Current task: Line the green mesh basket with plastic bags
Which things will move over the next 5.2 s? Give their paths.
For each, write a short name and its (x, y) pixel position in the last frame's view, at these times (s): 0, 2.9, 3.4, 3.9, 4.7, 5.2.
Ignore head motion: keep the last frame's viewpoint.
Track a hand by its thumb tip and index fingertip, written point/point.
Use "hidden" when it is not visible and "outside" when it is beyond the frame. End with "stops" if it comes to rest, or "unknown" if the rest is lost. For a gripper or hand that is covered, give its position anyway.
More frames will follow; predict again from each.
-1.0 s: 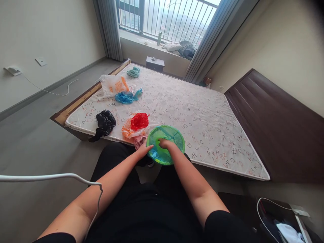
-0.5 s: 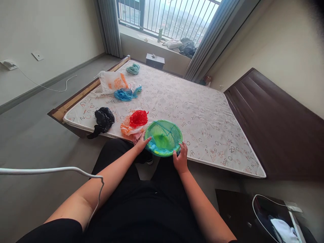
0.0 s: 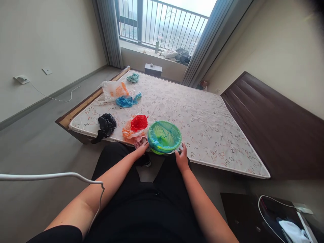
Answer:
black plastic bag: (106, 126) (106, 126) (106, 121) (104, 125) (139, 146) (140, 158)
left hand: (150, 142)/(150, 142) (146, 157)/(148, 155) (121, 124)/(119, 123) (114, 127)/(113, 127) (141, 131)/(138, 125) (156, 132)/(153, 134)

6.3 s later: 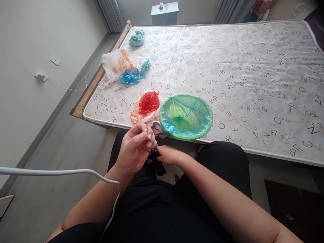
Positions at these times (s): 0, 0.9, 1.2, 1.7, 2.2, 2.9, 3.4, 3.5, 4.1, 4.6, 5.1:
blue bag with red drawstring: (185, 122) (185, 122) (185, 122) (185, 122) (185, 122) (185, 122) (185, 122) (185, 122) (185, 122) (185, 122) (182, 115)
black plastic bag: (155, 159) (154, 158) (154, 158) (154, 158) (155, 158) (154, 158) (154, 158) (154, 157) (203, 97) (188, 119) (188, 119)
left hand: (150, 133)/(145, 136) (149, 132)/(145, 134) (149, 132)/(146, 130) (150, 131)/(148, 130) (151, 131)/(147, 131) (149, 131)/(147, 131) (148, 128)/(144, 132) (148, 128)/(144, 131) (130, 110)/(127, 113) (139, 112)/(137, 114) (155, 120)/(158, 123)
right hand: (157, 158)/(155, 156) (158, 160)/(157, 158) (158, 160)/(157, 159) (159, 160)/(159, 159) (159, 161)/(160, 160) (160, 161)/(160, 160) (160, 162)/(160, 160) (160, 162)/(160, 160) (194, 117)/(196, 113) (178, 118)/(178, 112) (172, 133)/(167, 130)

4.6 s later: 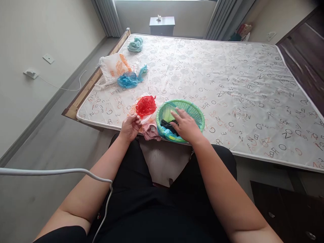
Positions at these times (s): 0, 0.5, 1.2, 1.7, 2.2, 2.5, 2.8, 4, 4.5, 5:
blue bag with red drawstring: (171, 132) (178, 119) (177, 120) (177, 120) (177, 120) (177, 120) (177, 120) (177, 128) (177, 130) (175, 131)
left hand: (138, 115)/(135, 117) (152, 123)/(155, 126) (164, 138)/(168, 125) (164, 138)/(168, 124) (164, 138)/(168, 124) (164, 137)/(168, 124) (164, 137)/(168, 124) (154, 124)/(151, 123) (160, 126)/(159, 128) (162, 128)/(160, 125)
right hand: (173, 122)/(174, 116) (169, 136)/(163, 133) (170, 126)/(167, 123) (171, 126)/(168, 125) (171, 127)/(169, 127) (170, 127)/(168, 124) (170, 127)/(168, 126) (200, 126)/(201, 126) (193, 127)/(195, 126) (196, 123)/(197, 126)

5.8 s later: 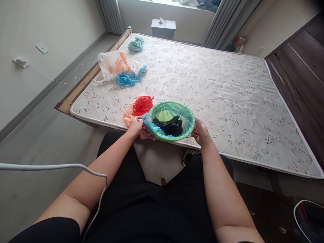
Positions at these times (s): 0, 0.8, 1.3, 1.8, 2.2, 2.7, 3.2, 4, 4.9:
green mesh basket: (171, 121) (172, 131) (171, 137) (170, 136) (168, 136) (169, 134) (174, 119) (177, 118) (177, 118)
blue bag with red drawstring: (166, 126) (168, 137) (169, 140) (169, 139) (165, 134) (172, 132) (172, 117) (172, 120) (172, 121)
left hand: (146, 121)/(143, 118) (146, 117)/(144, 120) (155, 127)/(151, 126) (153, 123)/(150, 123) (150, 115)/(147, 117) (164, 133)/(164, 131) (165, 134)/(167, 133) (163, 135)/(159, 131) (161, 135)/(157, 136)
right hand: (194, 119)/(193, 119) (192, 129)/(189, 121) (191, 130)/(186, 123) (190, 130)/(186, 122) (187, 130)/(181, 124) (187, 126)/(183, 122) (193, 120)/(196, 119) stops

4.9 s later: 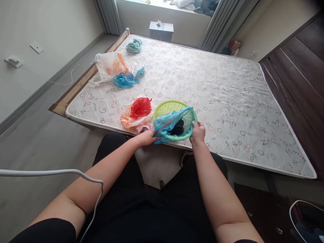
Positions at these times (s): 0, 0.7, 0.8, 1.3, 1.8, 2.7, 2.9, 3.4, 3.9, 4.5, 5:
green mesh basket: (175, 120) (176, 120) (176, 121) (176, 120) (175, 120) (174, 120) (174, 120) (175, 120) (172, 117) (171, 113) (171, 113)
left hand: (159, 138)/(155, 138) (161, 140)/(155, 141) (160, 140)/(155, 141) (160, 139)/(155, 140) (160, 141)/(157, 140) (159, 141)/(156, 140) (159, 141)/(156, 139) (159, 141)/(156, 140) (158, 124)/(158, 125) (155, 122)/(153, 120) (147, 121)/(142, 119)
right hand: (193, 121)/(195, 121) (193, 121)/(195, 121) (193, 121)/(195, 121) (192, 121)/(194, 121) (192, 121)/(195, 121) (191, 120)/(194, 120) (192, 120)/(194, 121) (192, 121)/(194, 121) (188, 122)/(190, 121) (207, 115)/(208, 114) (223, 109)/(224, 106)

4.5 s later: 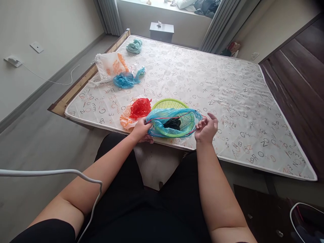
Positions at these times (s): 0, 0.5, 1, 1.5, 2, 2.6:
blue bag with red drawstring: (171, 122) (174, 124) (173, 123) (165, 123) (173, 126) (172, 130)
left hand: (155, 122)/(153, 121) (147, 122)/(142, 120) (136, 113)/(134, 117) (152, 81)/(158, 76) (166, 102)/(167, 92) (180, 122)/(175, 129)
right hand: (207, 116)/(209, 115) (224, 111)/(225, 107) (216, 110)/(223, 104) (176, 114)/(176, 107) (193, 109)/(191, 99) (177, 112)/(174, 103)

